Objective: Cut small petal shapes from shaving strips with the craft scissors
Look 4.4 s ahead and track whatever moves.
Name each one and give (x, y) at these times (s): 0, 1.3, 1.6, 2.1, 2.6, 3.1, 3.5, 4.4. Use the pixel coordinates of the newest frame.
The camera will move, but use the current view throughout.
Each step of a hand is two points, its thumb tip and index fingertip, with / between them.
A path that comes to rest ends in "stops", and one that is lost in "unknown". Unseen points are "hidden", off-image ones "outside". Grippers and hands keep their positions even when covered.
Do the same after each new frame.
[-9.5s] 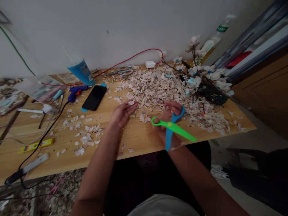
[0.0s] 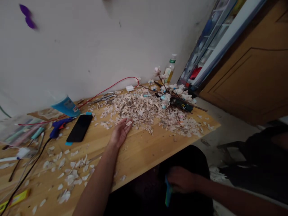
green and blue craft scissors: hidden (136, 122) (136, 121) (127, 132) (136, 122) (138, 121) (136, 125) (132, 127)
left hand: (126, 123)/(128, 120) (130, 126)/(132, 121) (128, 123)/(131, 124) (132, 130)/(133, 129) (133, 127)/(133, 127) (132, 126)/(132, 128) (126, 124)/(125, 126) (129, 126)/(128, 127)

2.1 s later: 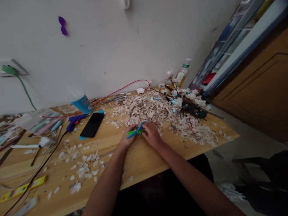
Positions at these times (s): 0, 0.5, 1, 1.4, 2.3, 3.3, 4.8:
green and blue craft scissors: (136, 131) (145, 122) (147, 122) (145, 125) (141, 127) (143, 125) (140, 125)
small pale shaving piece: (139, 126) (140, 127) (143, 125) (136, 125) (135, 126) (140, 127) (131, 124)
left hand: (141, 130)/(142, 129) (143, 127)/(142, 128) (142, 126)/(141, 128) (136, 123)/(134, 125) (139, 126)/(138, 127) (142, 129)/(142, 126) (134, 123)/(132, 122)
right hand: (143, 131)/(139, 126) (145, 126)/(145, 124) (144, 125)/(145, 124) (144, 129)/(143, 125) (145, 130)/(143, 125) (145, 128)/(144, 125) (143, 131)/(144, 122)

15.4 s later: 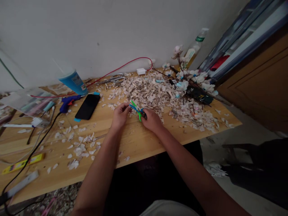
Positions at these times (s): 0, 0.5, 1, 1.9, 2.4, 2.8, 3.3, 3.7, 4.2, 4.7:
green and blue craft scissors: (137, 110) (138, 111) (138, 110) (138, 110) (137, 110) (139, 110) (147, 105) (147, 105) (149, 106) (172, 191)
small pale shaving piece: (130, 106) (130, 107) (130, 106) (130, 106) (130, 107) (130, 107) (129, 108) (129, 119) hidden hidden
left hand: (132, 107)/(132, 107) (132, 107)/(132, 109) (133, 107)/(131, 106) (132, 107)/(131, 107) (132, 108)/(132, 107) (133, 108)/(132, 108) (127, 107)/(127, 107) (129, 116)/(127, 116) (72, 147)/(69, 143) (115, 136)/(116, 126)
right hand: (142, 116)/(142, 116) (143, 116)/(142, 116) (140, 117)/(142, 116) (142, 116)/(142, 116) (139, 118)/(141, 117) (143, 115)/(142, 115) (147, 111)/(147, 112) (145, 111)/(146, 113) (146, 110)/(146, 111) (173, 188)/(163, 185)

